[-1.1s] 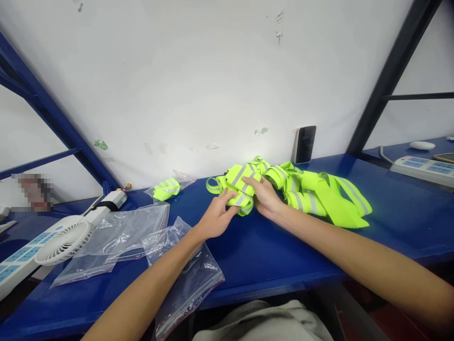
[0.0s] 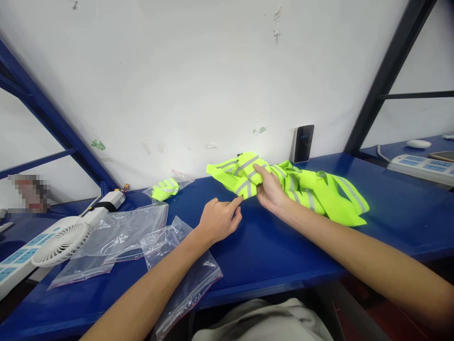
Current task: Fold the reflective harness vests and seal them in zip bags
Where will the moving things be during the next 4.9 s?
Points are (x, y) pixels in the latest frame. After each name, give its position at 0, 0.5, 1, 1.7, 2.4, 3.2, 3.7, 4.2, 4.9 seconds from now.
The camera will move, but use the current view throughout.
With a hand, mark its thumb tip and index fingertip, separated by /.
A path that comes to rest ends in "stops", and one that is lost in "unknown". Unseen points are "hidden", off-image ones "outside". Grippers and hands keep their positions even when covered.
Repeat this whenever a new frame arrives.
neon yellow reflective harness vest: (238, 176) (233, 174) (240, 177) (247, 175) (247, 176) (246, 179) (251, 175) (243, 180) (257, 171)
left hand: (238, 210)/(242, 201) (241, 204)/(238, 198) (253, 215)/(256, 218) (254, 225)/(253, 222) (255, 220)/(249, 226) (238, 204)/(240, 203) (229, 212)/(231, 214) (232, 208)/(236, 202) (240, 199)/(239, 206)
right hand: (253, 165)/(256, 161) (248, 168)/(251, 165) (250, 165)/(255, 163) (255, 159)/(262, 157) (255, 164)/(260, 161) (255, 161)/(260, 159) (261, 157)/(266, 157) (248, 165)/(254, 163) (270, 150)/(274, 147)

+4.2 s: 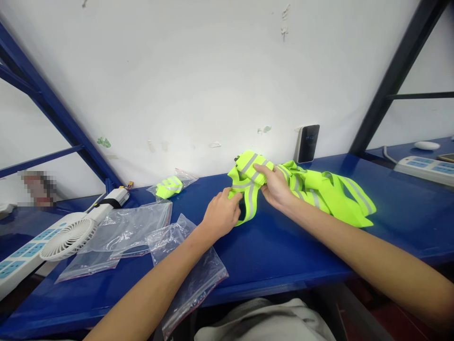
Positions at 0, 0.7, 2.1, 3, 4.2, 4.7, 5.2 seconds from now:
neon yellow reflective harness vest: (248, 179) (262, 170) (247, 196) (247, 201) (265, 176) (264, 172) (260, 170)
left hand: (236, 206)/(240, 201) (245, 198)/(243, 205) (244, 193)/(244, 188) (237, 190)/(234, 184) (254, 218)/(256, 192) (248, 207)/(246, 198) (237, 192)/(222, 188)
right hand: (253, 164)/(259, 162) (275, 149)/(279, 147) (245, 176)/(251, 161) (241, 182)/(246, 168) (268, 155)/(278, 145) (272, 152)/(284, 143) (269, 155)/(280, 145)

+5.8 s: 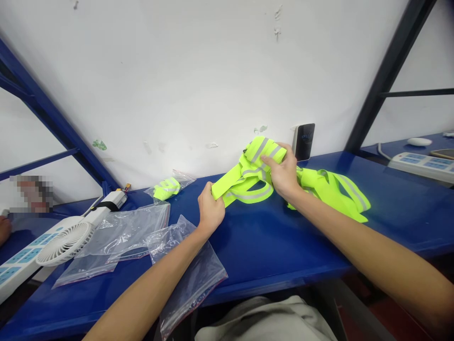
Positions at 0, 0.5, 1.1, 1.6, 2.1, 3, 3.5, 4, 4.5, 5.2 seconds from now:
neon yellow reflective harness vest: (253, 170) (258, 173) (257, 178) (257, 180) (256, 186) (263, 171) (261, 167) (245, 171) (238, 178) (236, 192)
left hand: (217, 197)/(218, 195) (230, 203)/(240, 208) (232, 216)/(243, 217) (236, 218)/(248, 217) (246, 227)/(265, 226) (244, 211)/(242, 210) (238, 210)/(232, 180) (245, 198)/(242, 200) (240, 199)/(221, 167) (235, 201)/(237, 186)
right hand: (263, 156)/(274, 146) (265, 154)/(275, 144) (264, 155)/(272, 145) (261, 157)/(269, 148) (251, 168)/(256, 159) (272, 151)/(280, 141) (273, 149)/(283, 139) (251, 160)/(260, 150) (247, 161)/(243, 151) (241, 170)/(233, 161)

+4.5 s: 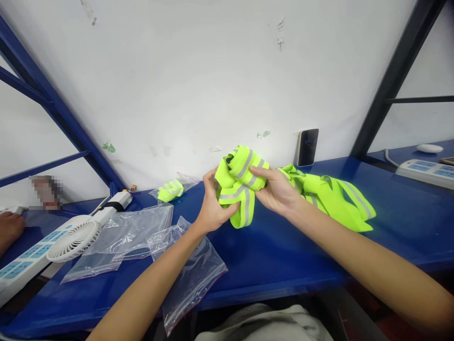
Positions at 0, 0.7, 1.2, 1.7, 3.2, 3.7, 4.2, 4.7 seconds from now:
neon yellow reflective harness vest: (240, 182) (238, 196) (244, 196) (245, 197) (239, 205) (234, 210) (235, 208) (245, 197)
left hand: (242, 203)/(224, 171) (237, 204)/(239, 190) (244, 199)/(244, 192) (248, 198)/(244, 191) (249, 202)/(244, 192) (231, 202)/(230, 195) (218, 196)/(232, 188) unknown
right hand: (249, 166)/(246, 156) (243, 175)/(236, 166) (244, 176)/(252, 163) (245, 176)/(253, 164) (239, 188)/(236, 176) (247, 203)/(232, 190) (241, 204)/(231, 192) (245, 193)/(241, 175)

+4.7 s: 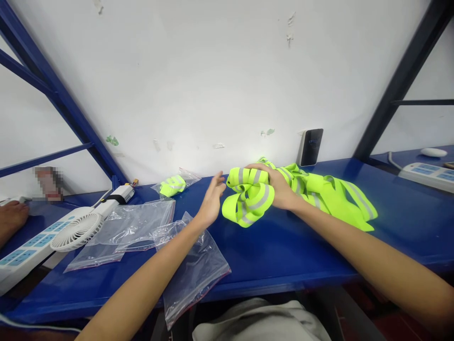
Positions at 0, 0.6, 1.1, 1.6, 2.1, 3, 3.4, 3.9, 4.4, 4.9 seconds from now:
neon yellow reflective harness vest: (248, 193) (251, 208) (249, 203) (245, 193) (245, 197) (241, 192) (244, 188) (241, 193) stops
right hand: (248, 190)/(245, 171) (245, 198)/(248, 194) (251, 198)/(247, 195) (257, 199)/(251, 193) (257, 209)/(251, 202) (250, 202)/(238, 178) (249, 200)/(239, 174) (248, 208)/(234, 182) (249, 204)/(237, 180) (247, 208)/(236, 191)

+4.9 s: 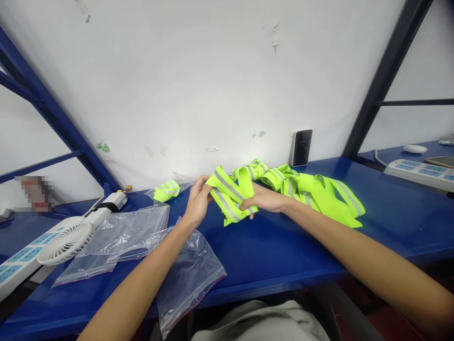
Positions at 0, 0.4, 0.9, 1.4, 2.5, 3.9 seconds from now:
neon yellow reflective harness vest: (232, 194) (233, 195) (232, 218) (230, 208) (219, 203) (225, 201)
left hand: (215, 180)/(213, 183) (231, 200)/(231, 188) (237, 225)/(239, 184) (230, 194)/(230, 193) (207, 178)/(209, 183) (226, 191)/(225, 182)
right hand: (241, 211)/(230, 194) (240, 208)/(231, 188) (244, 230)/(226, 219) (241, 223)/(225, 210) (224, 207)/(218, 195) (244, 203)/(226, 201)

